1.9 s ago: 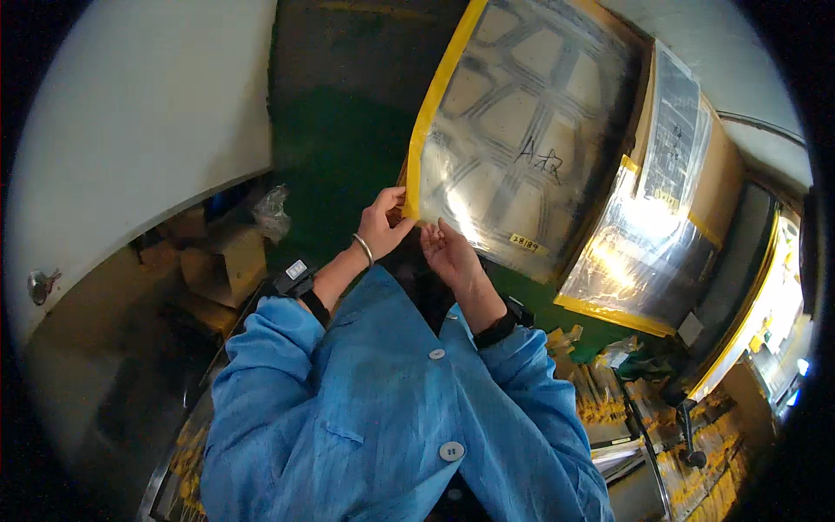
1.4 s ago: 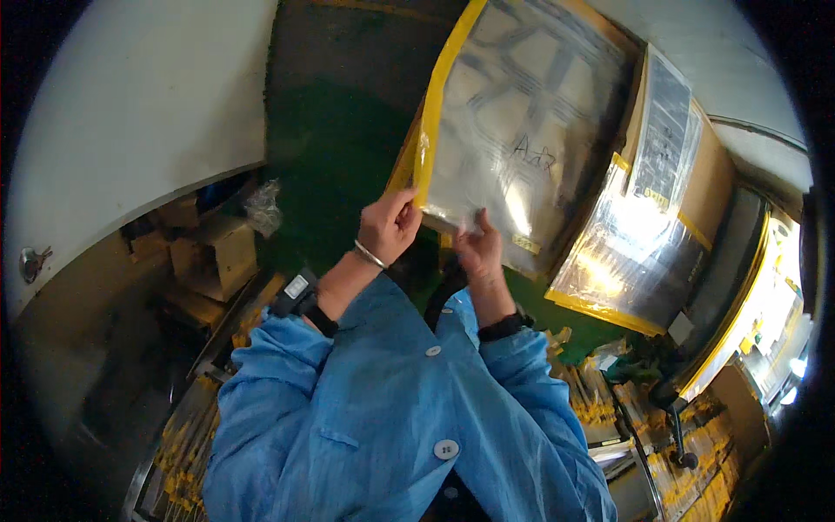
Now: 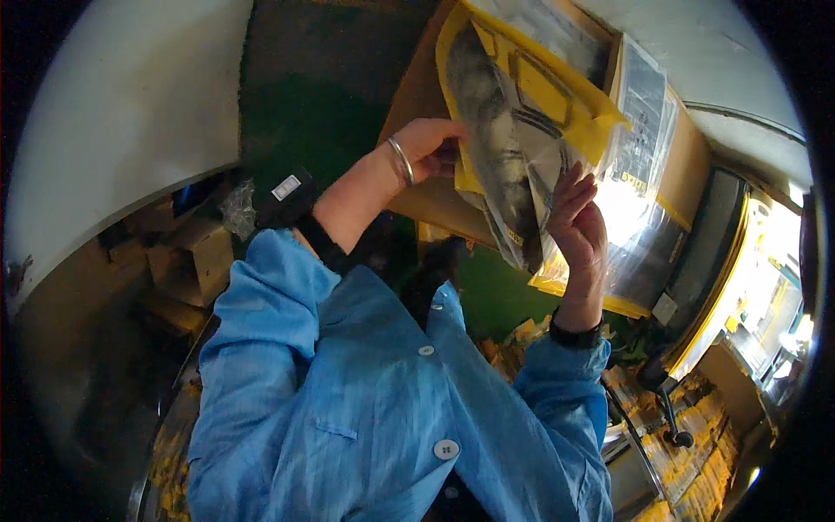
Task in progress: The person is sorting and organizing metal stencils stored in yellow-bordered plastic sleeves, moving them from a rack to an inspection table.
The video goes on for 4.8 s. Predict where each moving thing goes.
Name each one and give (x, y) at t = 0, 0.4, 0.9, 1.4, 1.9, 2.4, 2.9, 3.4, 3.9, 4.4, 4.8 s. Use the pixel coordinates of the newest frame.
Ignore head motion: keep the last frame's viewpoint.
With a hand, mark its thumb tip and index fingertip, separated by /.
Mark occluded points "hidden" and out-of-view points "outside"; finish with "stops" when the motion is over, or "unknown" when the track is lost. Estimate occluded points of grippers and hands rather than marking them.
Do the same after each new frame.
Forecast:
yellow-bordered sleeve with large polygon-pattern stencil: (515, 137) (504, 129) (471, 115) (312, 187) (364, 253) (326, 261) (332, 229) (346, 268) stops
left hand: (468, 131)/(472, 133) (451, 150)/(434, 151) (381, 168)/(382, 159) (246, 268)/(249, 255) (357, 341)/(357, 336) (381, 348)/(381, 344) (396, 301)/(392, 299) (387, 303)/(383, 301) (363, 323)/(357, 324) (378, 325)/(371, 328) (374, 318)/(365, 321)
right hand: (585, 181)/(582, 168) (570, 183)/(565, 168) (447, 233)/(424, 235) (464, 228)/(461, 221) (418, 244)/(405, 231) (393, 236)/(385, 224) (383, 202)/(382, 193) (349, 320)/(347, 328) (338, 338)/(341, 347) (336, 338)/(340, 346) (331, 342)/(328, 349)

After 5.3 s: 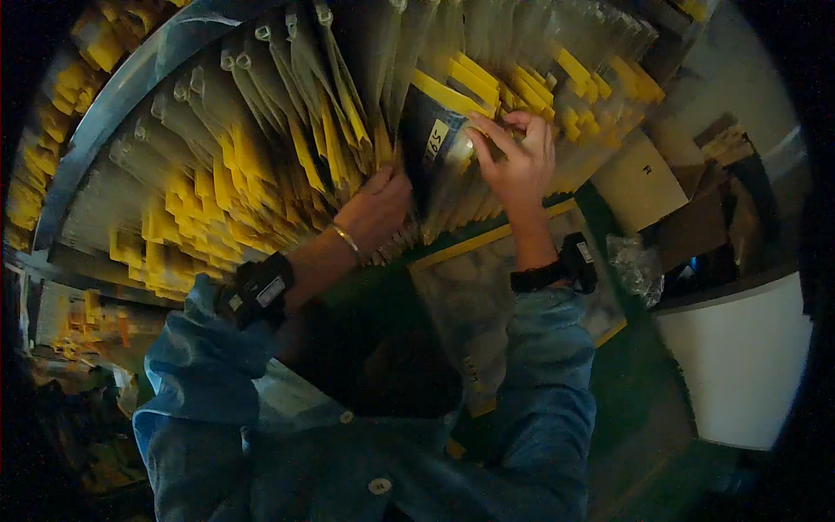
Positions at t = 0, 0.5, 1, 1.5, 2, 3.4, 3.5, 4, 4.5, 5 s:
left hand: (395, 209)/(399, 190) (393, 216)/(404, 190) (446, 202)/(464, 183) (401, 208)/(418, 187) (403, 204)/(423, 185) (394, 205)/(419, 180) (392, 204)/(417, 180) (413, 198)/(431, 180) (412, 216)/(423, 194) (391, 225)/(407, 201)
right hand: (480, 132)/(483, 118) (468, 132)/(473, 106) (480, 128)/(489, 97) (486, 121)/(493, 92) (455, 163)/(451, 158) (455, 150)/(470, 131) (452, 153)/(469, 132) (450, 162)/(444, 158) (447, 171)/(456, 155) (450, 152)/(458, 148)

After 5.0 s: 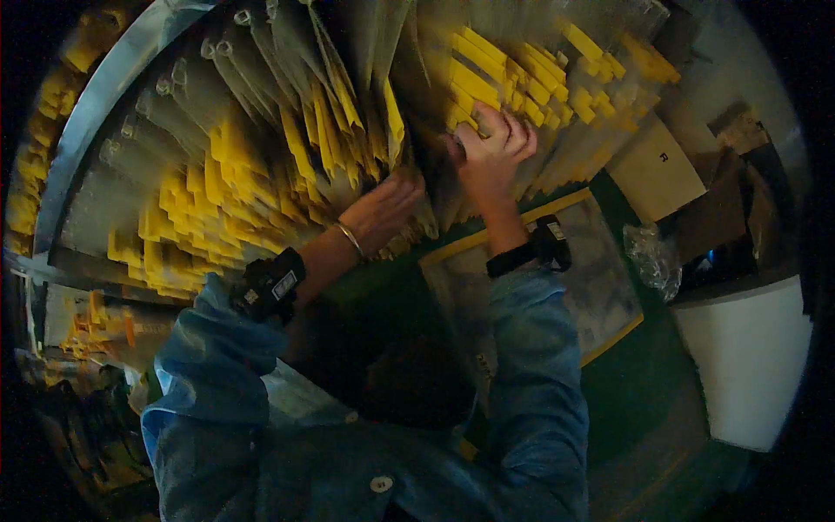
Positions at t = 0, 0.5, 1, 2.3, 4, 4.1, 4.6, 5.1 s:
yellow-bordered sleeve with large polygon-pattern stencil: (522, 290) (522, 290) (522, 290) (522, 290) (522, 290) (522, 290) (550, 326) (601, 375)
left hand: (396, 216)/(412, 190) (393, 208)/(406, 180) (396, 210)/(411, 180) (427, 193)/(459, 171) (452, 191)/(452, 170) stops
right hand: (456, 138)/(464, 133) (454, 136)/(464, 137) (454, 134)/(467, 135) (482, 139)/(483, 106) (536, 280)/(554, 259) (525, 320)/(541, 304) (529, 402)/(534, 394) (641, 421)/(642, 410)

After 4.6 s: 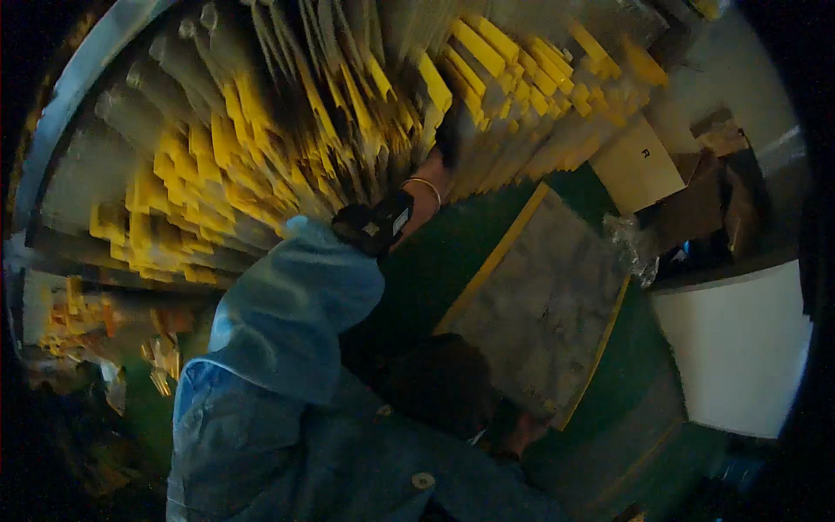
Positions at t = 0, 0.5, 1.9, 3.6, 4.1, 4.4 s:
yellow-bordered sleeve with large polygon-pattern stencil: (541, 304) (597, 347) (655, 325) (499, 166) (465, 118) (483, 105)
left hand: (448, 175)/(450, 156) (450, 173)/(452, 154) (452, 180)/(460, 164) (491, 252)/(491, 242) (459, 200)/(456, 192) (460, 200)/(457, 194)
right hand: (518, 381)/(522, 372) (631, 394)/(631, 385) (765, 417)/(761, 420) (527, 222)/(522, 221) (461, 143)/(463, 153) (465, 143)/(468, 140)

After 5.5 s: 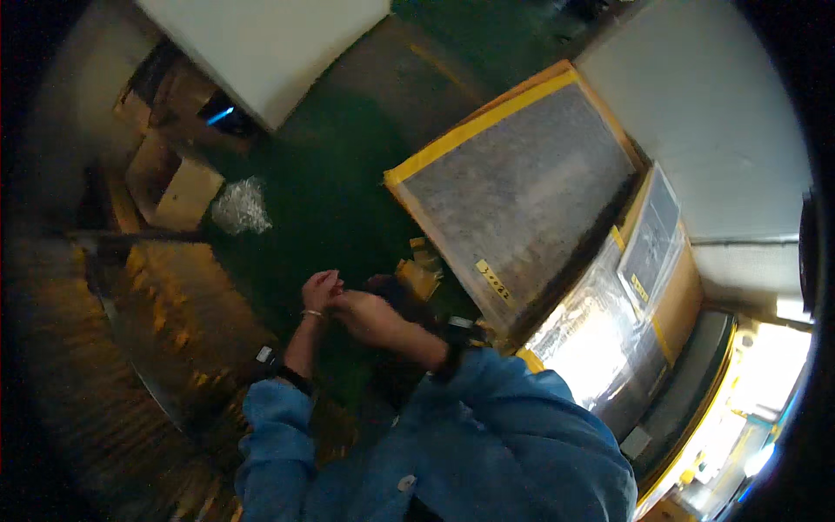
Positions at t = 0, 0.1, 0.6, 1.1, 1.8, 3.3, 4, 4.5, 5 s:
yellow-bordered sleeve with fine-pattern gray stencil: (519, 202) (519, 202) (519, 202) (519, 202) (519, 202) (519, 202) (515, 180) (517, 179) (573, 130)
left hand: (334, 271)/(334, 273) (357, 252)/(354, 248) (401, 192)/(379, 183) (267, 245)/(263, 236) (266, 212)/(261, 215) (231, 147)/(236, 146) (377, 181)/(371, 162) (394, 174)/(383, 171) (478, 61)/(471, 80)
right hand: (340, 313)/(333, 307) (392, 310)/(387, 294) (486, 278)/(484, 274) (373, 238)/(373, 228) (322, 158)/(323, 154) (252, 194)/(253, 182) (355, 320)/(365, 313) (413, 247)/(395, 243) (568, 209)/(559, 209)

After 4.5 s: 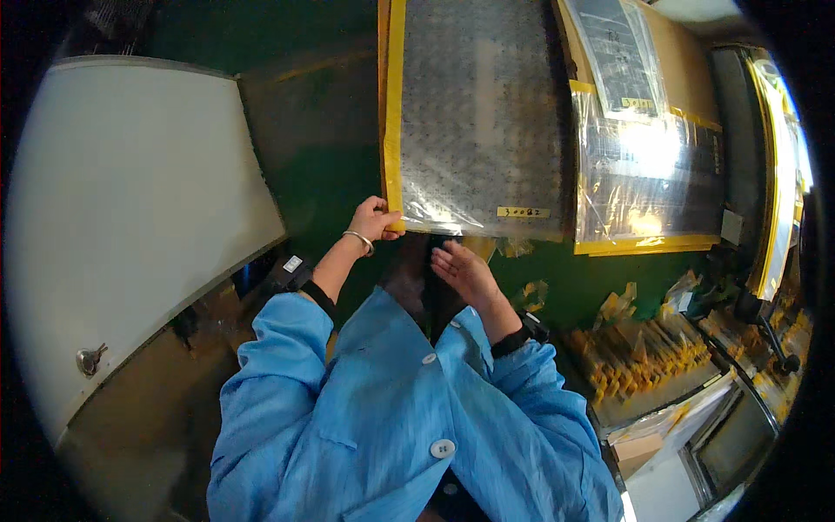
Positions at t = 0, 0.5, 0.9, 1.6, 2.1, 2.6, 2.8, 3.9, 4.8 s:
yellow-bordered sleeve with fine-pattern gray stencil: (476, 117) (468, 45) (474, 75) (420, 180) (697, 183) (771, 227) (762, 204) (771, 195) (771, 195)
left hand: (401, 210)/(393, 214) (359, 115)/(372, 130) (398, 69)/(421, 101) (324, 207)/(337, 206) (596, 157)/(595, 148) (776, 196)/(774, 185) (740, 188)/(733, 170) (768, 293)/(787, 265) (765, 278)/(770, 247)
right hand: (459, 244)/(446, 243) (526, 180)/(521, 180) (504, 190)/(495, 184) (484, 254)/(491, 221) (730, 329)/(736, 314) (773, 309)/(770, 307) (752, 291)/(750, 293) (757, 286)/(764, 289) (715, 341)/(718, 337)

